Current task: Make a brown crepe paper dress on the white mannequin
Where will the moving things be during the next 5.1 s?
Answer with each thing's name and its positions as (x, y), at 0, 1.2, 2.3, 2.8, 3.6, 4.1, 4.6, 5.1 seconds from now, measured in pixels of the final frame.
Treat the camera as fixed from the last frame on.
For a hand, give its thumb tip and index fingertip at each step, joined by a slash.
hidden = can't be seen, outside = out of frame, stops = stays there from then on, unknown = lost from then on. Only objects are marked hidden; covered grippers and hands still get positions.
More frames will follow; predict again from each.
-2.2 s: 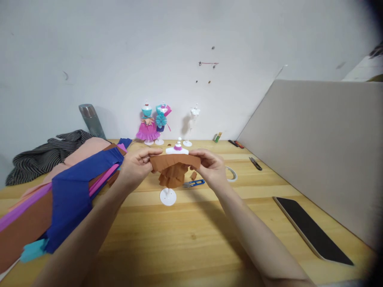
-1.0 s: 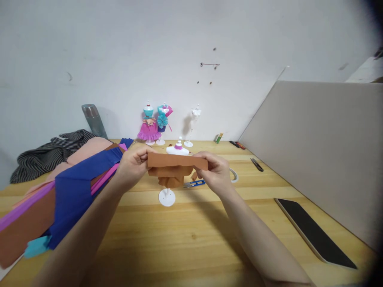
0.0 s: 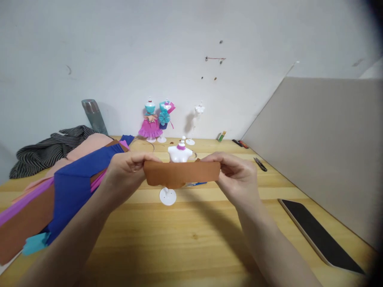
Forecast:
brown crepe paper strip: (181, 172) (175, 170) (175, 169) (174, 169) (178, 164) (177, 168) (179, 169) (180, 165)
left hand: (154, 167)/(161, 166) (162, 168)/(159, 166) (163, 166)/(162, 161) (153, 165)/(164, 159) (166, 163)/(164, 159) (163, 165)/(162, 160) (165, 172)/(162, 167) (166, 165)/(165, 166)
right hand: (206, 165)/(202, 166) (191, 172)/(197, 171) (190, 164)/(190, 160) (190, 160)/(189, 158) (194, 162)/(193, 158) (198, 164)/(198, 161) (197, 166)/(196, 166) (200, 163)/(198, 164)

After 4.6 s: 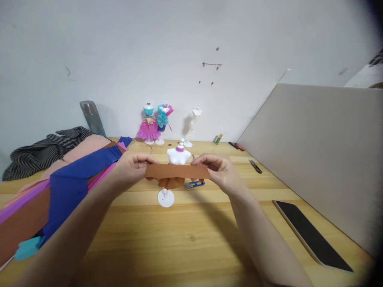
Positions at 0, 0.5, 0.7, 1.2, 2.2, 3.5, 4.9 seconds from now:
brown crepe paper strip: (177, 171) (179, 167) (177, 165) (176, 166) (176, 167) (175, 161) (175, 165)
left hand: (164, 173)/(161, 169) (164, 167)/(164, 168) (165, 167)/(164, 167) (157, 163)/(166, 152) (156, 163)/(166, 153) (166, 159)/(166, 151) (171, 160)/(165, 140)
right hand: (195, 168)/(193, 168) (198, 165)/(196, 166) (198, 164)/(196, 159) (198, 162)/(200, 158) (202, 164)/(203, 162) (189, 163)/(188, 155) (185, 162)/(184, 161)

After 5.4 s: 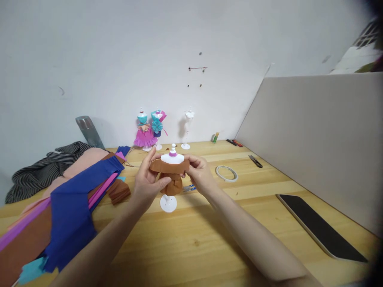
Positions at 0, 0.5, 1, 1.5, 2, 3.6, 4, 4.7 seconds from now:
brown crepe paper strip: (170, 167) (168, 174) (169, 185) (165, 191) (164, 187) (184, 161) (175, 168) (171, 172)
white mannequin with brown paper skirt: (172, 179) (170, 186) (172, 193) (171, 200) (172, 198) (185, 180) (178, 182) (178, 187)
left hand: (170, 177)/(155, 147) (170, 177)/(153, 143) (168, 188)/(160, 149) (161, 190)/(158, 149) (162, 186)/(159, 148) (171, 185)/(171, 183) (169, 177)/(170, 174) (174, 183)/(174, 169)
right hand: (178, 165)/(179, 164) (177, 174)/(176, 167) (175, 176)/(170, 168) (170, 184)/(168, 170) (174, 181)/(168, 167) (185, 170)/(182, 163) (180, 168)/(181, 161) (175, 172)/(179, 164)

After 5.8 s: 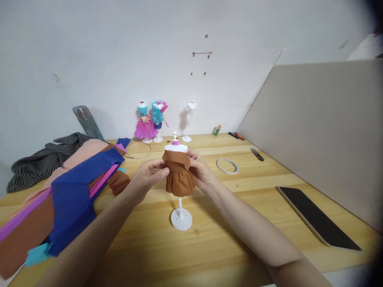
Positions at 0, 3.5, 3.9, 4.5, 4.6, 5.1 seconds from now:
brown crepe paper strip: (177, 159) (166, 181) (167, 163) (175, 157) stops
white mannequin with brown paper skirt: (179, 175) (170, 188) (167, 175) (170, 169) stops
right hand: (182, 161)/(180, 154) (178, 174)/(176, 179) (170, 173)/(168, 161) (173, 166)/(171, 155) stops

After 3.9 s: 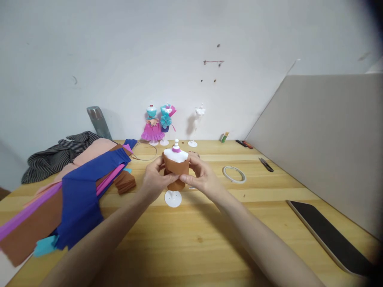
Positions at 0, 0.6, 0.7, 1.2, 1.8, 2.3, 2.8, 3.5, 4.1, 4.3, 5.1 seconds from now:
brown crepe paper strip: (175, 167) (183, 161) (183, 160) (181, 161) (191, 148) (199, 140) (189, 150) (168, 178) (161, 193) (160, 195) (160, 197)
white mannequin with brown paper skirt: (175, 178) (178, 172) (178, 171) (178, 172) (187, 165) (194, 158) (190, 166) (176, 175) (169, 191) stops
left hand: (182, 173)/(177, 159) (185, 175)/(181, 163) (185, 175)/(180, 163) (185, 175)/(180, 164) (180, 171)/(178, 158) (171, 160)/(170, 159) (168, 157)/(167, 157) (146, 154)/(153, 152) (153, 165)/(161, 166) (155, 168)/(164, 168) (157, 181)/(161, 184)
right hand: (179, 176)/(177, 164) (182, 170)/(180, 158) (184, 169)/(180, 159) (183, 170)/(180, 158) (192, 161)/(188, 154) (202, 151)/(198, 149) (192, 161)/(190, 155) (177, 177)/(173, 174) (165, 191)/(165, 191) stops

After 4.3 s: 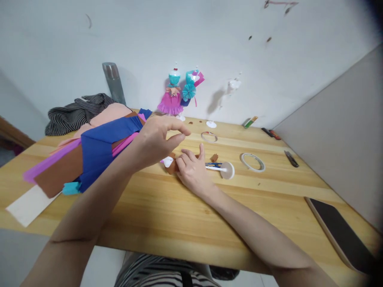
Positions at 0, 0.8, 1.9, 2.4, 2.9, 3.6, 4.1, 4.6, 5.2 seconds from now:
white mannequin with brown paper skirt: (181, 165) (181, 165) (182, 173) (185, 175) (190, 172) stops
white tape roll: (253, 163) (253, 163) (253, 163) (253, 163) (253, 163) (253, 163) (253, 163) (254, 160) (217, 135)
left hand: (180, 135)/(190, 136) (175, 151)/(178, 155) (162, 167)/(177, 168) (168, 169)/(180, 173) (167, 171)/(179, 174) (168, 171)/(179, 174) (175, 158)/(176, 160) unknown
right hand: (178, 164)/(177, 165) (179, 164)/(177, 163) (184, 176)/(177, 170) (183, 175)/(179, 176) (208, 151)/(197, 152) (222, 157)/(217, 159) (249, 151)/(240, 148) (250, 158)/(251, 159) (227, 140)/(227, 142)

